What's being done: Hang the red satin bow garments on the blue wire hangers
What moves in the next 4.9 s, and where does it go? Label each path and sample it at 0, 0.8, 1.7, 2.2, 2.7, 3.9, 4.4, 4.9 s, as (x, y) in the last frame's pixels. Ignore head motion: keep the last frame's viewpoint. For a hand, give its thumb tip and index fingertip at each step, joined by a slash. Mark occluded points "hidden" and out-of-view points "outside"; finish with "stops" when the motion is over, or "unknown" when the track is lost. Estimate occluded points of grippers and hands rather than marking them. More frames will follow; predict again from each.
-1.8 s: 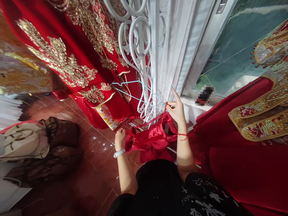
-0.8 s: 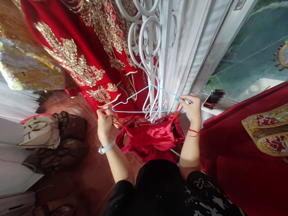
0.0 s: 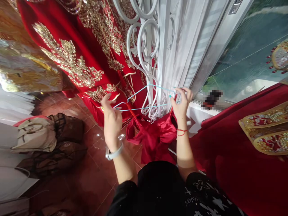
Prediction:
red satin bow garment: (154, 134) (153, 135) (151, 133) (154, 131) (158, 131) (155, 130) (150, 129) (149, 128)
left hand: (117, 112)/(116, 103) (125, 134)/(126, 133) (127, 116)/(126, 107) (129, 106)/(126, 109) (130, 105)/(126, 108) (128, 108)/(125, 107) (123, 117)/(122, 116) (133, 107)/(129, 105)
right hand: (172, 96)/(171, 92) (137, 115)/(133, 114) (160, 108)/(156, 106) unknown

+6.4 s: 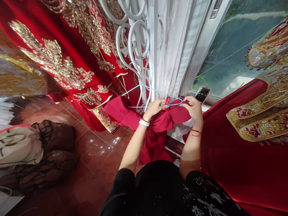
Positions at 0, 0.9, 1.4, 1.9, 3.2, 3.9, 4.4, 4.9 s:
red satin bow garment: (153, 125) (153, 128) (149, 130) (149, 130) (148, 131) (150, 141) (154, 135) (157, 137)
blue wire hanger: (142, 96) (141, 96) (141, 95) (142, 96) (141, 101) (140, 96) (140, 96) (149, 97)
left hand: (167, 106)/(168, 106) (166, 102)/(168, 103) (128, 105)/(120, 98) (119, 107)/(116, 97) (97, 118)/(98, 111) (115, 127)/(116, 123) (108, 130)/(110, 128) (118, 131)/(116, 126)
right hand: (181, 104)/(183, 102) (183, 98)/(182, 93) (164, 98)/(164, 91) (169, 98)/(164, 93) (175, 94)/(173, 95) (174, 114)/(176, 116) (178, 106)/(179, 103) (186, 103)/(187, 101)

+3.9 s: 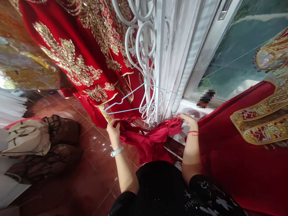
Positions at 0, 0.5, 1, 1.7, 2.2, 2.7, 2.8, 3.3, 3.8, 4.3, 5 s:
red satin bow garment: (152, 139) (155, 134) (158, 135) (148, 137) (157, 141) (150, 142) (148, 143) (147, 143) (148, 138) (141, 138) (150, 135)
blue wire hanger: (144, 97) (144, 97) (153, 95) (143, 99) (151, 97) (142, 95) (140, 94) (142, 95) (143, 96) (128, 92) (150, 99)
left hand: (118, 124)/(119, 120) (112, 127)/(113, 124) (121, 128)/(119, 123) (118, 130)/(116, 127) (120, 130)/(118, 126) (116, 133)/(116, 129) stops
right hand: (177, 114)/(178, 116) (181, 106)/(182, 103) (189, 102)/(191, 101) (164, 106)/(165, 104) (184, 117)/(182, 111) (163, 115)/(166, 108) (162, 114)/(164, 108) (165, 108)/(165, 108) (176, 100)/(174, 95) (152, 106)/(149, 106) (183, 96)/(179, 99)

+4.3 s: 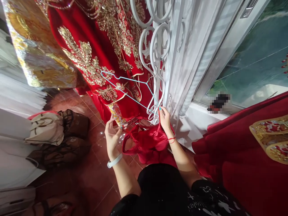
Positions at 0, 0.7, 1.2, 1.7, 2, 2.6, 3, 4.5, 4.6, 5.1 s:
red satin bow garment: (148, 140) (158, 138) (161, 138) (165, 138) (160, 136) (154, 135) (154, 132) (158, 132) (160, 132) (164, 131)
blue wire hanger: (137, 92) (159, 101) (160, 101) (159, 100) (157, 96) (156, 97) (156, 97) (158, 95) (159, 96) (158, 99)
left hand: (125, 127)/(117, 120) (118, 109)/(100, 99) (124, 107)/(114, 91) (138, 108)/(139, 91) (140, 127)/(141, 125) (125, 121)/(125, 118) (126, 109)/(132, 98) (137, 104)/(137, 103) stops
right hand: (161, 108)/(157, 107) (195, 100)/(190, 103) (196, 99)/(191, 101) (193, 98)/(188, 98) (166, 107)/(162, 103) (148, 111)/(144, 114) (147, 112)/(144, 115) unknown

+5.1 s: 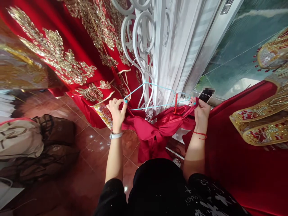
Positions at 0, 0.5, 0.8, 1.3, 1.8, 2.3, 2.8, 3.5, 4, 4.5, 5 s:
red satin bow garment: (155, 129) (154, 128) (153, 127) (150, 126) (147, 127) (152, 124) stops
left hand: (126, 101)/(126, 103) (126, 102)/(126, 104) (126, 104)/(124, 103) (118, 118)/(116, 115) (125, 105)/(123, 101) (129, 105)/(125, 98) (162, 103)/(163, 97) (173, 101)/(170, 105) (171, 103)/(169, 107) (169, 103)/(170, 96) (158, 106)/(162, 101)
right hand: (191, 101)/(194, 99) (176, 94)/(176, 92) (177, 97)/(179, 88) (122, 108)/(120, 105) unknown

